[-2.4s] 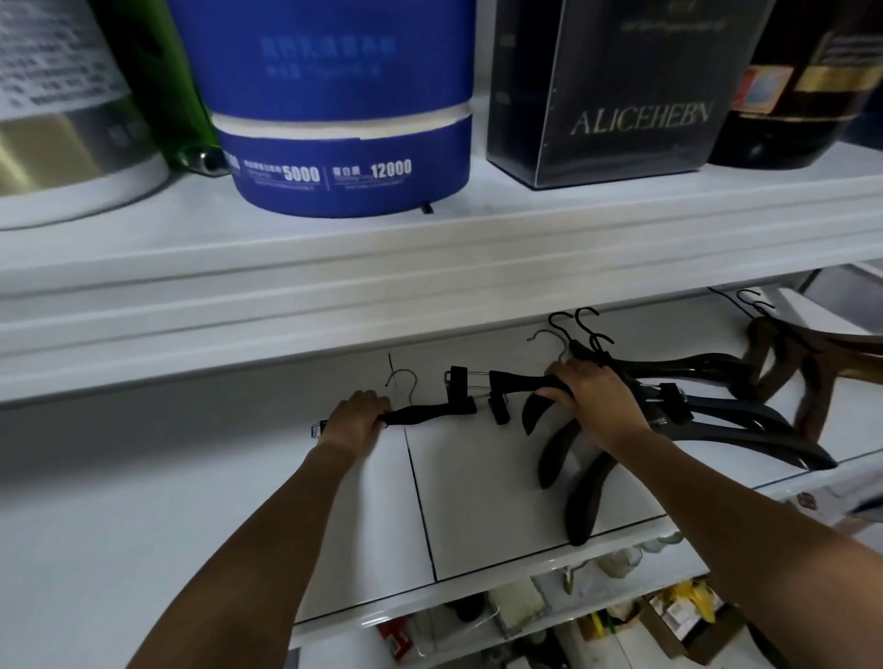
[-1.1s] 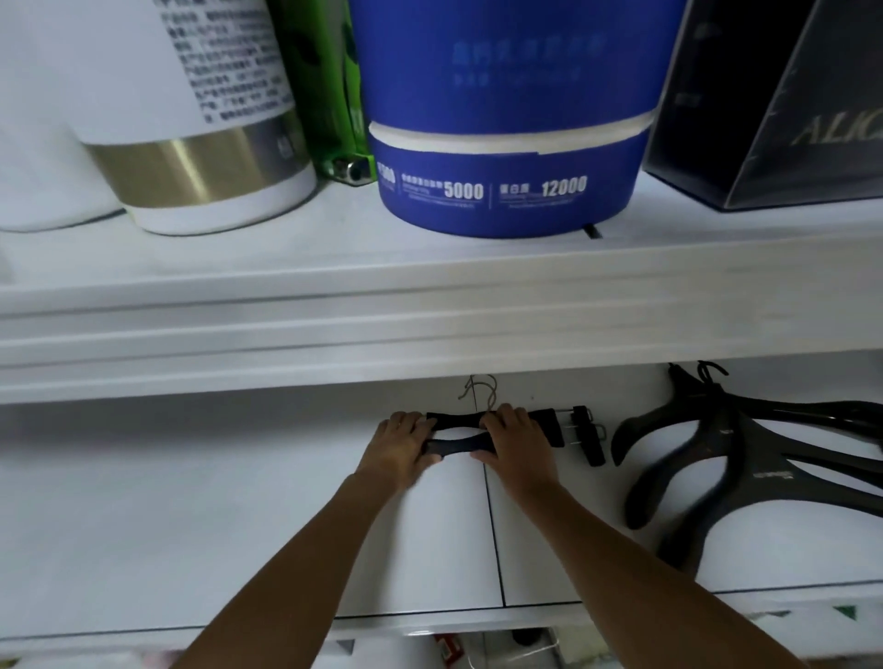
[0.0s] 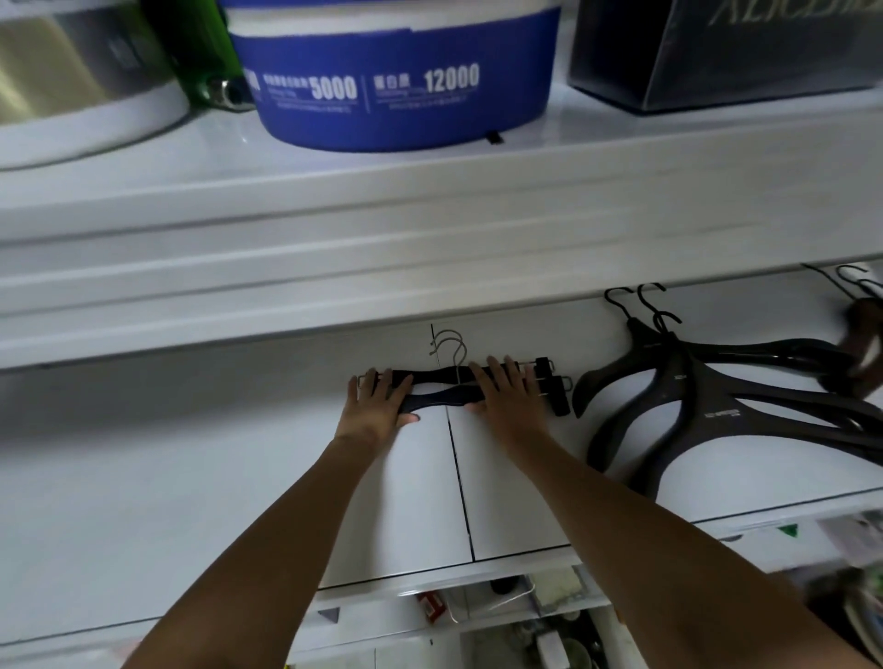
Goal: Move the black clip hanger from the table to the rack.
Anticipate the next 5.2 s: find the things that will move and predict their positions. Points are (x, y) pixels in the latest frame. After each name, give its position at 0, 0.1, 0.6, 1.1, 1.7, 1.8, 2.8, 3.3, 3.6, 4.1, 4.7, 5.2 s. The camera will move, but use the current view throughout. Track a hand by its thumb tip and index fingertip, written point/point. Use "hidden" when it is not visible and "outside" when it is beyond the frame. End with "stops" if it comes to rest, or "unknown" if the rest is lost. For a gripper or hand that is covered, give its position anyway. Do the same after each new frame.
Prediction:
left hand: (416, 410)/(404, 371) (410, 406)/(406, 371) (407, 399)/(400, 367) (407, 397)/(399, 365) (440, 380)/(442, 338) (461, 383)/(466, 343) outside unknown
right hand: (469, 396)/(476, 359) (468, 400)/(473, 365) (465, 390)/(464, 360) (465, 390)/(466, 357) (494, 384)/(503, 346) (517, 387)/(525, 347) unknown

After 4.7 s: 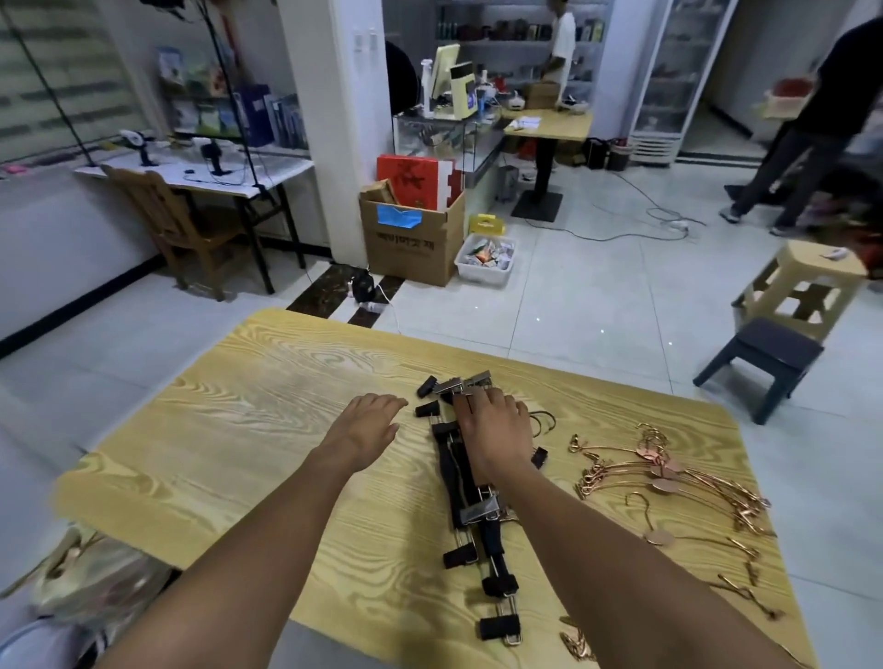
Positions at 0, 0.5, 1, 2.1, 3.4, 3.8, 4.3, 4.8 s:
black clip hanger: (448, 480) (448, 480) (449, 477) (415, 485) (384, 495) (383, 491) (374, 492) (388, 487)
black clip hanger: hidden hidden hidden (469, 503) (431, 449) (429, 447) (430, 466) (426, 457)
brown wooden clip hangers: (476, 435) (476, 435) (486, 430) (509, 430) stops
left hand: (396, 416)/(406, 391) (446, 441)/(461, 426) (438, 462)/(456, 453) (411, 476)/(432, 467) (386, 493)/(399, 472) (387, 489)/(400, 472) (376, 487)/(384, 473) (389, 483)/(398, 470)
right hand: (466, 404)/(476, 387) (488, 431)/(494, 407) (467, 445)/(478, 425) (477, 458)/(474, 425) (418, 447)/(438, 444) (415, 442)/(436, 439) (414, 478)/(434, 465) (418, 479)/(430, 454)

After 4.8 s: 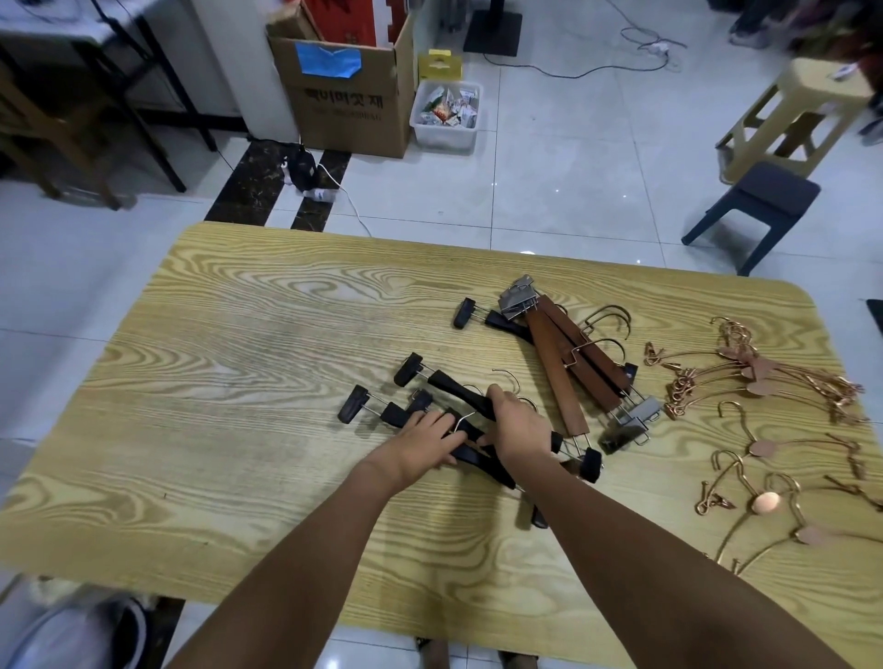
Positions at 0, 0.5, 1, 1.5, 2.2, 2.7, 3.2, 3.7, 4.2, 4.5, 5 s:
black clip hanger: (444, 444) (398, 440) (306, 421) (171, 443) hidden hidden hidden hidden hidden hidden hidden
black clip hanger: (497, 411) (488, 400) (441, 346) (385, 295) hidden hidden hidden hidden hidden hidden hidden
left hand: (452, 447)/(456, 426) (419, 449)/(411, 419) (332, 419)/(317, 398) (213, 431)/(185, 406) unknown
right hand: (487, 435)/(496, 403) (465, 403)/(483, 383) (410, 350)/(434, 332) (335, 304)/(361, 271) unknown

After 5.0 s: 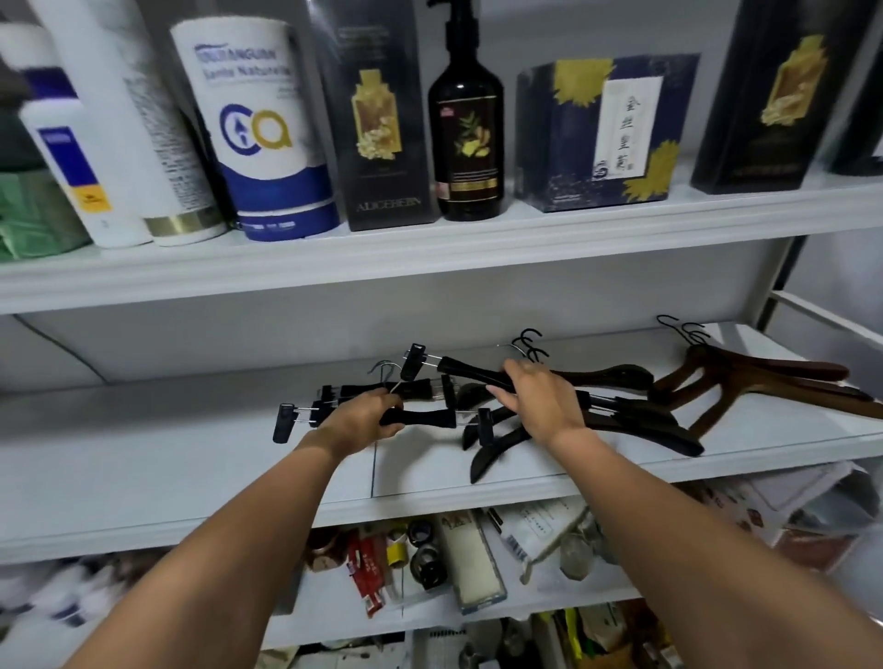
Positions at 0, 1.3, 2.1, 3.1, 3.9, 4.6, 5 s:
black clip hanger: (385, 417) (379, 410) (378, 416) (364, 413) (374, 414) stops
black clip hanger: (516, 383) (434, 351) (423, 368) (376, 417) (376, 430) (376, 427) (371, 424)
left hand: (402, 422)/(399, 409) (389, 412)/(388, 401) (388, 420)/(390, 399) (344, 420)/(344, 395) (351, 425)/(351, 394) (364, 422)/(353, 391) (364, 409)/(354, 380)
right hand: (489, 380)/(508, 372) (417, 349)/(432, 345) (404, 369)/(419, 364) (362, 424)/(373, 407) (369, 439)/(381, 399) (376, 435)/(402, 383) (371, 419)/(398, 378)

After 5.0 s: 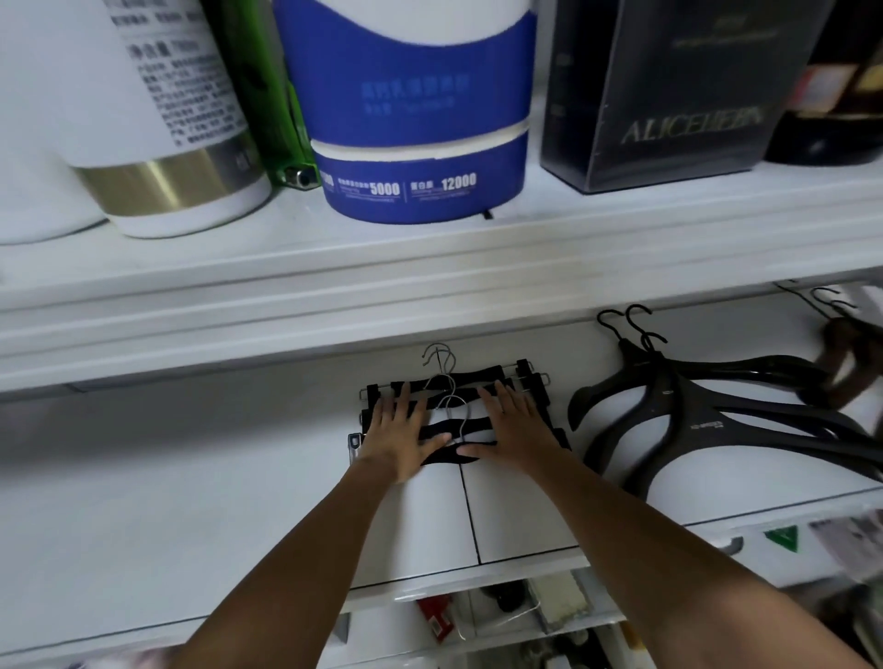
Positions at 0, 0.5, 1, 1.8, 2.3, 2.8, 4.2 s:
left hand: (446, 432)/(423, 387) (538, 408)/(537, 374) outside unknown
right hand: (458, 446)/(482, 382) (579, 430)/(599, 372) outside unknown

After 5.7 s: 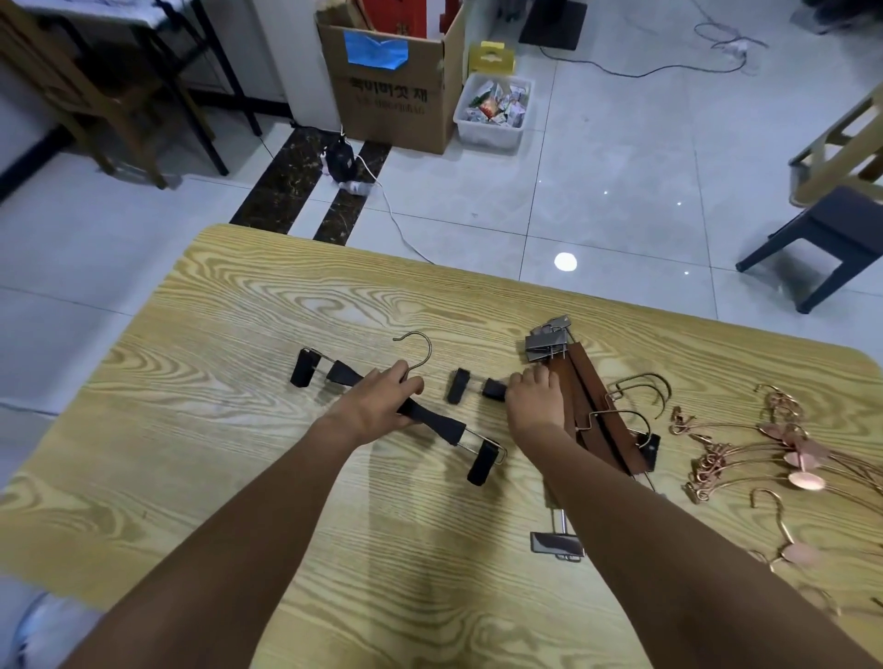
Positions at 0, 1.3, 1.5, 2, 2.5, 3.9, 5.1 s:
black clip hanger: (396, 401) (382, 422) (369, 431) (271, 496) (315, 462) (200, 469) outside
black clip hanger: (549, 408) (512, 384) (502, 407) (475, 447) (479, 446) (384, 366) outside
left hand: (417, 417)/(415, 392) (403, 441)/(407, 408) (395, 450)/(396, 417) (303, 515)/(286, 499) (343, 477)/(328, 462) (242, 487)/(223, 468) unknown
right hand: (521, 400)/(523, 375) (470, 364)/(483, 331) (457, 389)/(464, 363) (443, 449)/(439, 431) (446, 458)/(461, 440) (336, 381)/(359, 360) outside

